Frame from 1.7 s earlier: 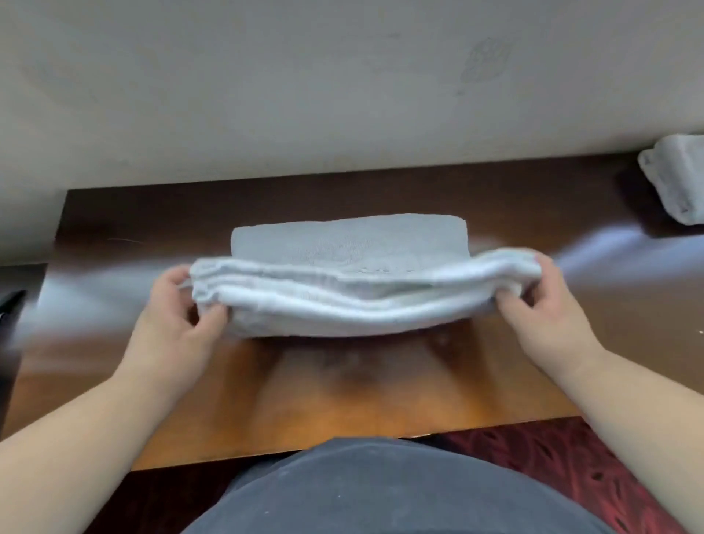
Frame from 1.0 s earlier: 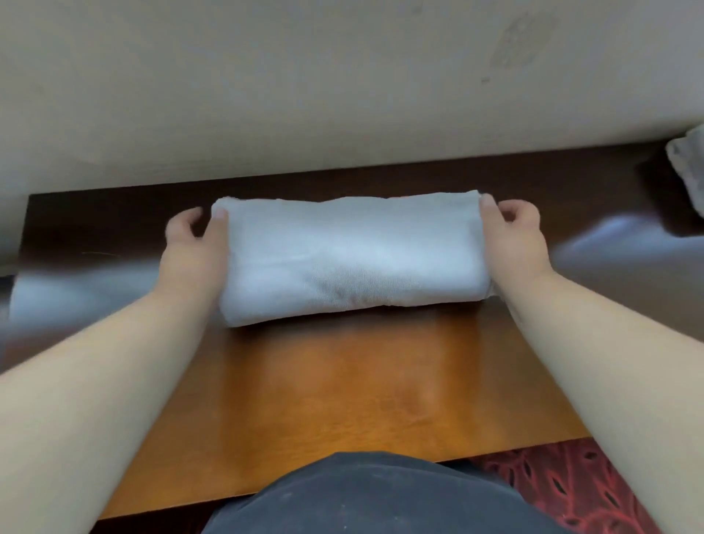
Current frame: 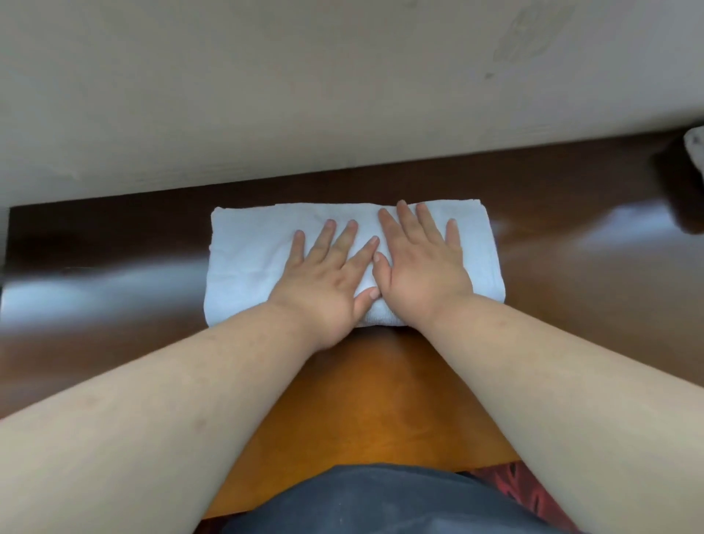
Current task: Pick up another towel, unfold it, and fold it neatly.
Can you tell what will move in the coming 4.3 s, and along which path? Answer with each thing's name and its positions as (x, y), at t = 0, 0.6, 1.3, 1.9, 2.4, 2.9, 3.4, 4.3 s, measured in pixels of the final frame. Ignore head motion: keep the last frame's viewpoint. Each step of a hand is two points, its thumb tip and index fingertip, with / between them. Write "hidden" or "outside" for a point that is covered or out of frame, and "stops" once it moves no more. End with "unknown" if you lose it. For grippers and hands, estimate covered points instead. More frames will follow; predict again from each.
white towel: (354, 262) (354, 260) (349, 271) (365, 337) (363, 390) (381, 329) (371, 334) (371, 336)
left hand: (381, 285)/(375, 234) (319, 262)/(304, 211) (230, 251)/(187, 243) (216, 296)/(216, 288) unknown
right hand: (376, 249)/(382, 208) (407, 241)/(421, 199) (469, 235)/(509, 215) (520, 329)/(513, 303) (571, 378)/(538, 391) (563, 279)/(537, 311) (471, 337)/(536, 280) (492, 338)/(496, 339)

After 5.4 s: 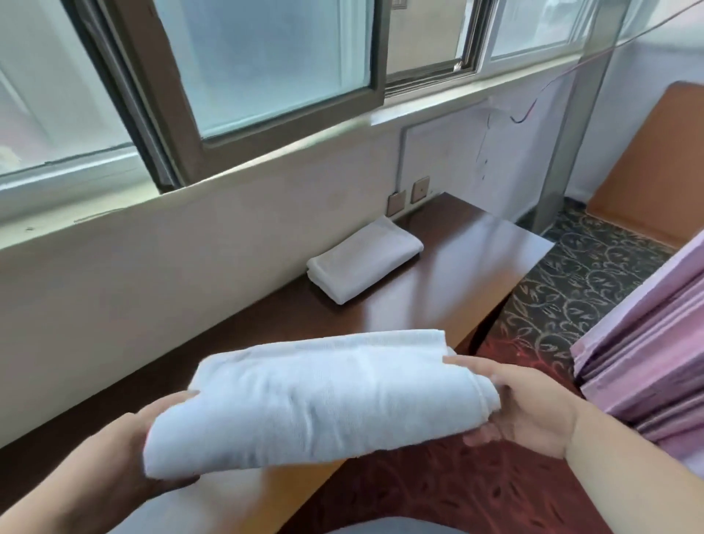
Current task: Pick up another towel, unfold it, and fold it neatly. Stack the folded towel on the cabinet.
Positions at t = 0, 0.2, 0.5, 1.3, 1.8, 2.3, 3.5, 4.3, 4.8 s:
white towel: (324, 399) (390, 368) (388, 298) (379, 209) (371, 225) (374, 225) (372, 224) (400, 222) hidden
right hand: (469, 378)/(439, 366) (471, 338)/(487, 357) (461, 282)/(469, 286) (396, 183)/(395, 193) (396, 204)/(394, 213) (409, 217)/(413, 222) (382, 232)/(372, 223) (367, 276)/(346, 267) unknown

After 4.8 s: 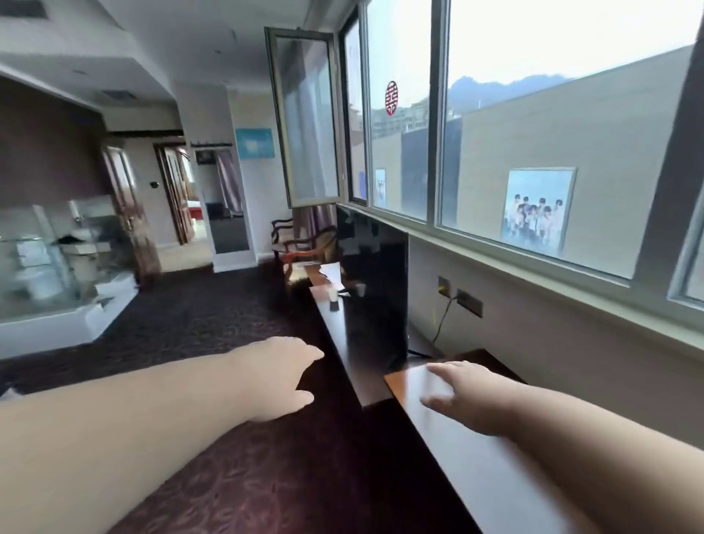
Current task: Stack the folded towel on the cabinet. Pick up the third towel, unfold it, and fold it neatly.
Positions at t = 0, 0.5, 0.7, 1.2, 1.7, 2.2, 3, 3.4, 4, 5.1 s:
white towel with frayed edges: (332, 273) (332, 273) (332, 273) (332, 273) (332, 273) (332, 273) (332, 273) (332, 273) (337, 271) (318, 230)
left hand: (314, 389)/(324, 344) (248, 282)/(245, 268) (248, 268)/(241, 258) (243, 253)/(239, 246) (263, 241)/(264, 235) (272, 236)/(274, 230) (316, 240)/(322, 238) (337, 248)/(342, 248) (346, 256)/(348, 257) (321, 223)/(325, 223)
right hand: (419, 394)/(426, 360) (286, 266)/(296, 254) (282, 253)/(291, 245) (267, 249)/(276, 246) (288, 245)/(296, 246) (292, 234)/(299, 235) (333, 244)/(342, 247) (339, 253)/(347, 254) (353, 265)/(355, 267) (318, 218)/(326, 223)

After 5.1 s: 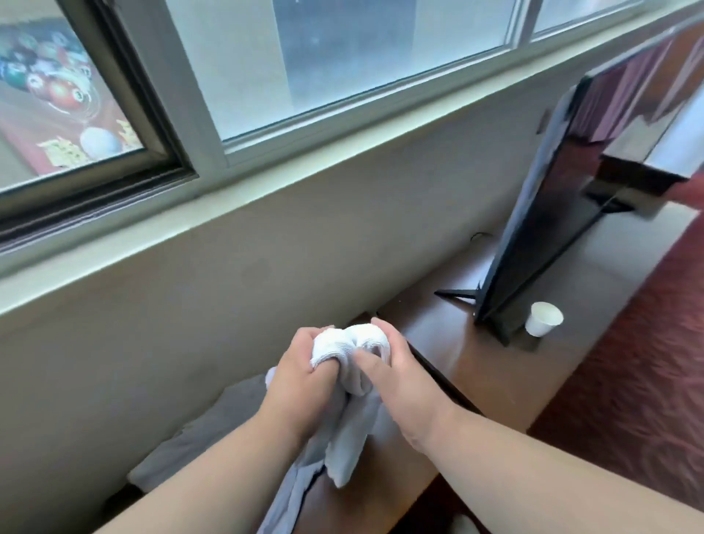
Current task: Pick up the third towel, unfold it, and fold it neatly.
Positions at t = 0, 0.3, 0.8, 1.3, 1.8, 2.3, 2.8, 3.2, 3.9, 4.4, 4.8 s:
white towel with frayed edges: (343, 402) (517, 389) outside outside outside outside outside outside outside (684, 131) (676, 139)
left hand: (332, 361)/(336, 336) (596, 343)/(556, 293) outside outside outside unknown
right hand: (350, 356)/(364, 318) (582, 314)/(571, 281) outside outside outside unknown

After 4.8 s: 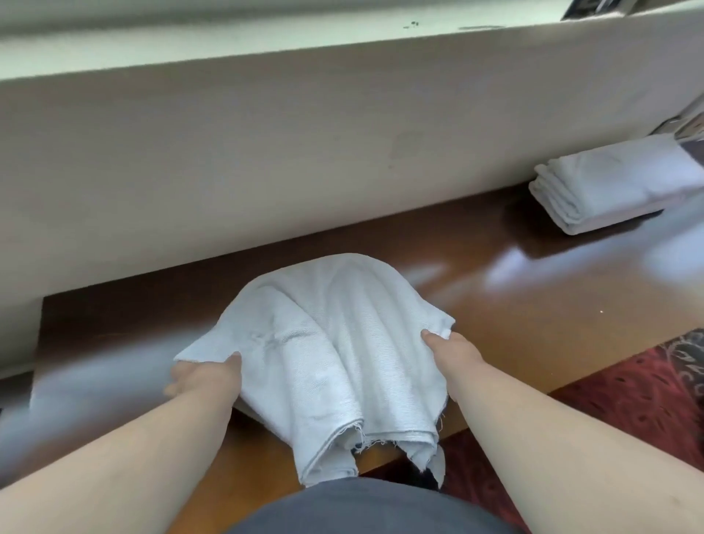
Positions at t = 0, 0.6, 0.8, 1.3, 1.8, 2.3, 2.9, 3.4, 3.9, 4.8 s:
white towel with frayed edges: (336, 358) (404, 351) (417, 346) (432, 323) (401, 290) (403, 295) (386, 314) (381, 311) (349, 333) (326, 327)
left hand: (233, 354)/(190, 372) (467, 270)/(415, 252) (462, 264)/(433, 279) (454, 224)/(441, 219) (473, 308)/(471, 273) (488, 334)/(486, 330) (436, 377)/(443, 347) (283, 408)/(276, 382) (202, 342)/(201, 336) (181, 313)/(178, 325)
right hand: (423, 327)/(440, 334) (442, 303)/(455, 263) (456, 306)/(473, 265) (487, 318)/(483, 323) (526, 300)/(537, 304) (537, 303)/(548, 313) (485, 312)/(480, 299) (360, 336)/(365, 338) (274, 453)/(285, 421) (196, 459)/(225, 444)

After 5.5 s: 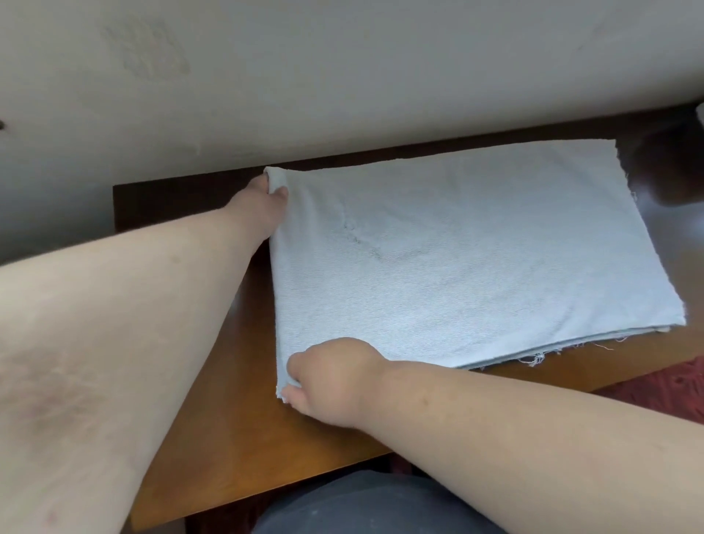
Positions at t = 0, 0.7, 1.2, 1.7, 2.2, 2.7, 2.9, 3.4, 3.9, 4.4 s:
white towel with frayed edges: (462, 259) (425, 266) (452, 237) (512, 237) (573, 169) (609, 253) (553, 240) (428, 247) (382, 269) (371, 284)
left hand: (283, 185)/(271, 175) (356, 271)/(345, 227) (533, 301)/(540, 268) (651, 303)/(631, 290) (651, 193)/(602, 168) (610, 144)/(588, 144) (549, 117)/(530, 123) (355, 135)/(341, 137) (287, 191)/(264, 188) (392, 228)/(389, 179)
right hand: (284, 382)/(311, 382) (480, 318)/(500, 277) (609, 297)/(627, 263) (653, 289)/(654, 286) (677, 284)/(668, 271) (672, 285)/(685, 285) (615, 291)/(592, 274) (385, 355)/(363, 324) (312, 406)/(300, 369) (427, 330)/(435, 276)

